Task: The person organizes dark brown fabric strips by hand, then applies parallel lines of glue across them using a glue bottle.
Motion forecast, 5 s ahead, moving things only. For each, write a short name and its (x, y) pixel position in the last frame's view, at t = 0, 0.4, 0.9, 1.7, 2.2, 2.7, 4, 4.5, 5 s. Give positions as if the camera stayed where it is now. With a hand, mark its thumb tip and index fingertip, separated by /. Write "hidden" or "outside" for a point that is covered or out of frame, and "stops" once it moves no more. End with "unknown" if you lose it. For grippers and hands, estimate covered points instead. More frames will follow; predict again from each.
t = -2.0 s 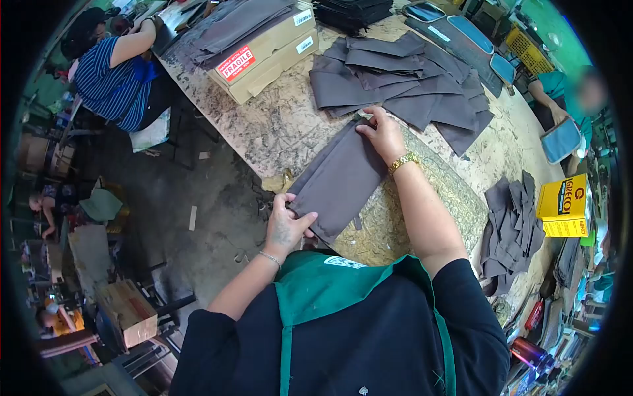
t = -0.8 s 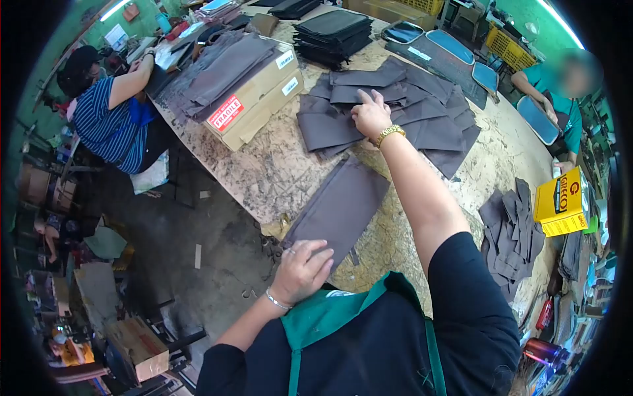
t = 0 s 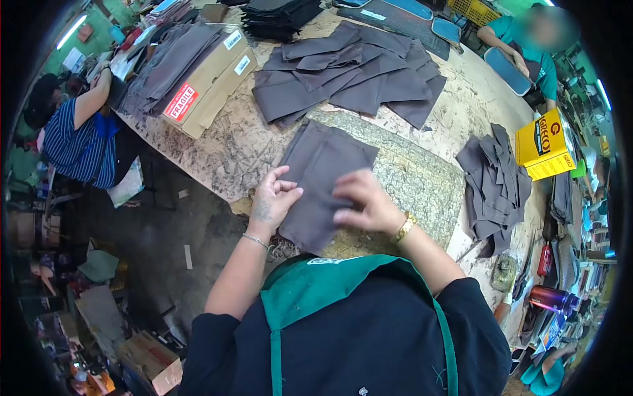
dark brown fabric strip: (292, 98) (292, 98) (292, 98) (292, 98) (287, 94) (297, 85) (322, 192) (320, 192) (319, 218)
left hand: (303, 190)/(286, 167) (303, 236)/(292, 199) (280, 228)/(269, 215) (270, 161)/(264, 146) (323, 100)/(317, 96) (336, 90)/(319, 90) (294, 223)/(280, 210) (293, 227)/(278, 211) (331, 109)/(322, 93)
right hand: (340, 212)/(340, 193) (348, 147)/(357, 139) (333, 139)/(345, 125) (334, 120)/(344, 104) (357, 157)/(365, 149) (358, 145)/(367, 140) (334, 137)/(345, 131) (332, 140)/(346, 132) (358, 139)/(373, 115)

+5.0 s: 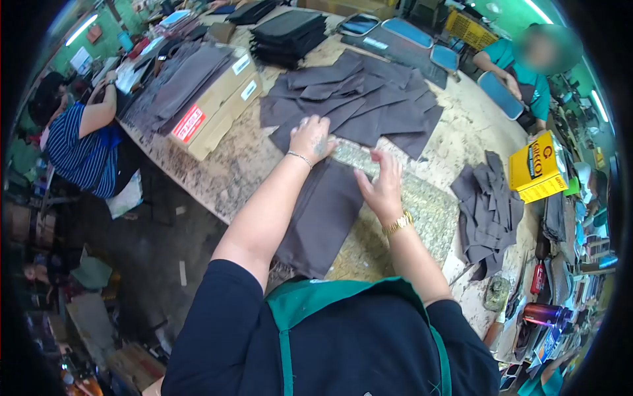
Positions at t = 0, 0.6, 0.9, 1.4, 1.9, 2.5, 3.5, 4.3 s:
dark brown fabric strip: (307, 129) (357, 186) (352, 189) (338, 222) (333, 223) (333, 219) (331, 226) (331, 226)
dark brown fabric strip: (331, 90) (331, 90) (331, 90) (331, 90) (331, 90) (331, 90) (316, 75) (372, 207)
left hand: (334, 140)/(326, 125) (347, 217)/(344, 215) (350, 200)/(334, 166) (308, 247)/(300, 230) (296, 249)/(290, 227) (337, 248)/(340, 220) (328, 250)/(330, 220) (345, 218)/(362, 200)
right hand: (359, 171)/(374, 149) (398, 144)/(372, 160) (377, 179)/(378, 174) (356, 177)/(365, 172) (352, 176)/(361, 172) (353, 178)/(363, 176) (325, 76)/(325, 68) (379, 244)/(401, 217)

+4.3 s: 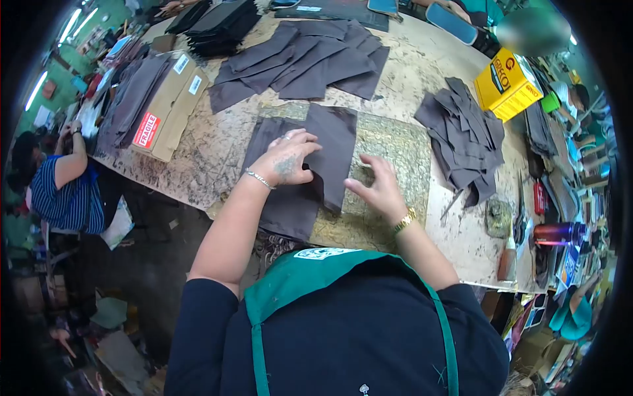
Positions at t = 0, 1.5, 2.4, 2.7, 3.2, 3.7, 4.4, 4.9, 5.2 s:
dark brown fabric strip: (331, 153) (304, 175) (309, 179) stops
dark brown fabric strip: hidden (263, 63) (263, 63) (258, 64) (354, 95) (407, 161) (406, 151) (384, 212) (381, 211)
left hand: (305, 170)/(318, 148) (309, 195)/(291, 157) (329, 191)/(318, 161) (330, 191)/(320, 160) (319, 182)/(304, 154) (380, 125)/(393, 101) (395, 106)/(391, 100) (350, 242)/(344, 231) (345, 228)/(350, 213)
right hand: (347, 187)/(364, 155) (305, 135)/(318, 125) (324, 76)/(321, 71) (274, 54)/(283, 54) (420, 139)/(407, 140) (421, 213)/(425, 211) (439, 195)/(430, 201) (429, 195)/(437, 199) (412, 182)/(419, 176)

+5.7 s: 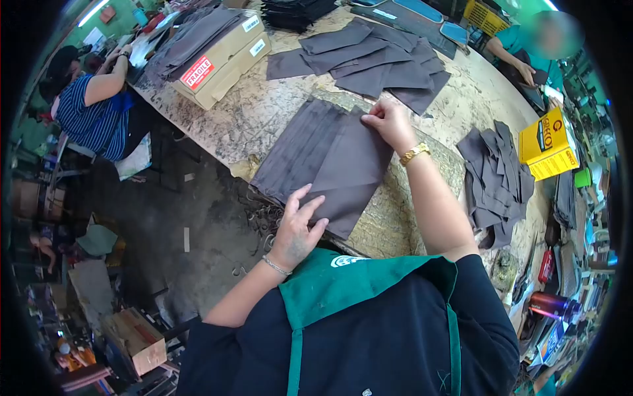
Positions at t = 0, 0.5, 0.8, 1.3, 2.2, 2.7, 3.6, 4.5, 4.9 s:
dark brown fabric strip: hidden hidden hidden (368, 64) (394, 210) (384, 189) (361, 177) stops
dark brown fabric strip: hidden hidden hidden hidden (402, 80) (402, 80) (384, 74) (414, 207) (406, 213)
left hand: (327, 222)/(324, 200) (313, 210)/(309, 198) (289, 212)/(281, 207) (292, 214)/(288, 205) (370, 199)/(389, 176) (340, 219)/(349, 214) (311, 204)/(313, 192) (292, 139)/(304, 131) (375, 230)/(380, 201)
right hand: (365, 119)/(374, 116) (358, 124)/(369, 121) (361, 107)/(375, 100) (367, 59)/(365, 58) (429, 205)/(443, 182) (413, 134)/(413, 137) (358, 88)/(361, 82) (433, 238)/(426, 229) (436, 200)/(447, 194)

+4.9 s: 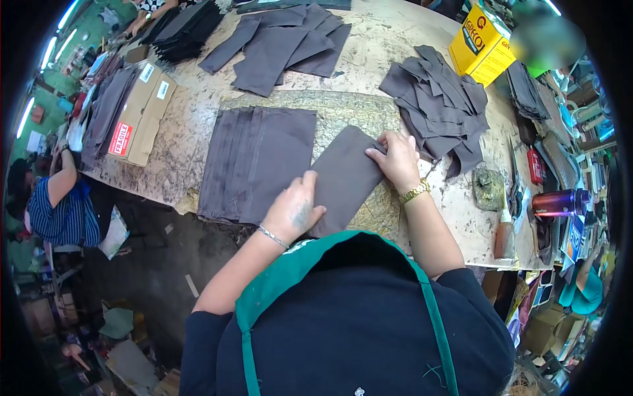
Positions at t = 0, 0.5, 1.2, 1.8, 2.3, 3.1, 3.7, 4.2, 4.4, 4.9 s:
dark brown fabric strip: (343, 178) (299, 157) (289, 168) (291, 162) (291, 162) hidden hidden hidden hidden hidden
dark brown fabric strip: (267, 59) (267, 59) (267, 59) (267, 59) (261, 58) (318, 167) (298, 176) (300, 161) stops
dark brown fabric strip: hidden hidden hidden hidden hidden (293, 48) (293, 48) (293, 48) (263, 55) (268, 139)
left hand: (321, 207)/(313, 178) (280, 218)/(263, 174) (266, 216)/(261, 206) (312, 226)/(301, 190) (286, 208)/(272, 168) (295, 213)/(300, 189) (278, 222)/(262, 197) (318, 200)/(310, 165) (318, 200)/(310, 166) (300, 115)/(319, 50)
right hand: (375, 151)/(385, 140) (332, 103)/(340, 91) (302, 117)/(305, 109) (280, 97)/(271, 79) (276, 78)/(268, 72) (328, 110)/(332, 91) (317, 124)/(314, 119) (282, 83)/(276, 76) (268, 63)/(264, 59) (314, 115)/(314, 75)

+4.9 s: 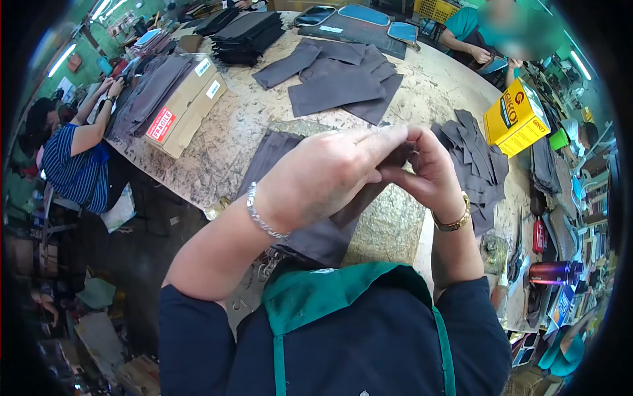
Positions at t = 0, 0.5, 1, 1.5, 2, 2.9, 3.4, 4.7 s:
dark brown fabric strip: (361, 198) (365, 221) (349, 218) (341, 204) (352, 189) (352, 189) hidden hidden
dark brown fabric strip: (334, 92) (334, 92) (334, 92) (334, 92) (332, 89) (411, 208) (352, 213) (357, 196)
dark brown fabric strip: (287, 65) (287, 65) (287, 65) (287, 65) (287, 65) (287, 65) (287, 65) (331, 89)
left hand: (375, 176)/(413, 132) (317, 252)/(306, 216) (318, 247)/(310, 257) (321, 237)/(297, 212) (356, 238)/(354, 202) (368, 243)/(367, 217) (328, 256)/(309, 220) (358, 234)/(357, 200)
right hand: (381, 175)/(389, 139) (410, 171)/(409, 163) (347, 152)/(347, 137) (344, 155)/(347, 144) (359, 78)/(360, 81) (450, 171)/(451, 166) (365, 166)/(372, 161) (339, 101)/(346, 87)

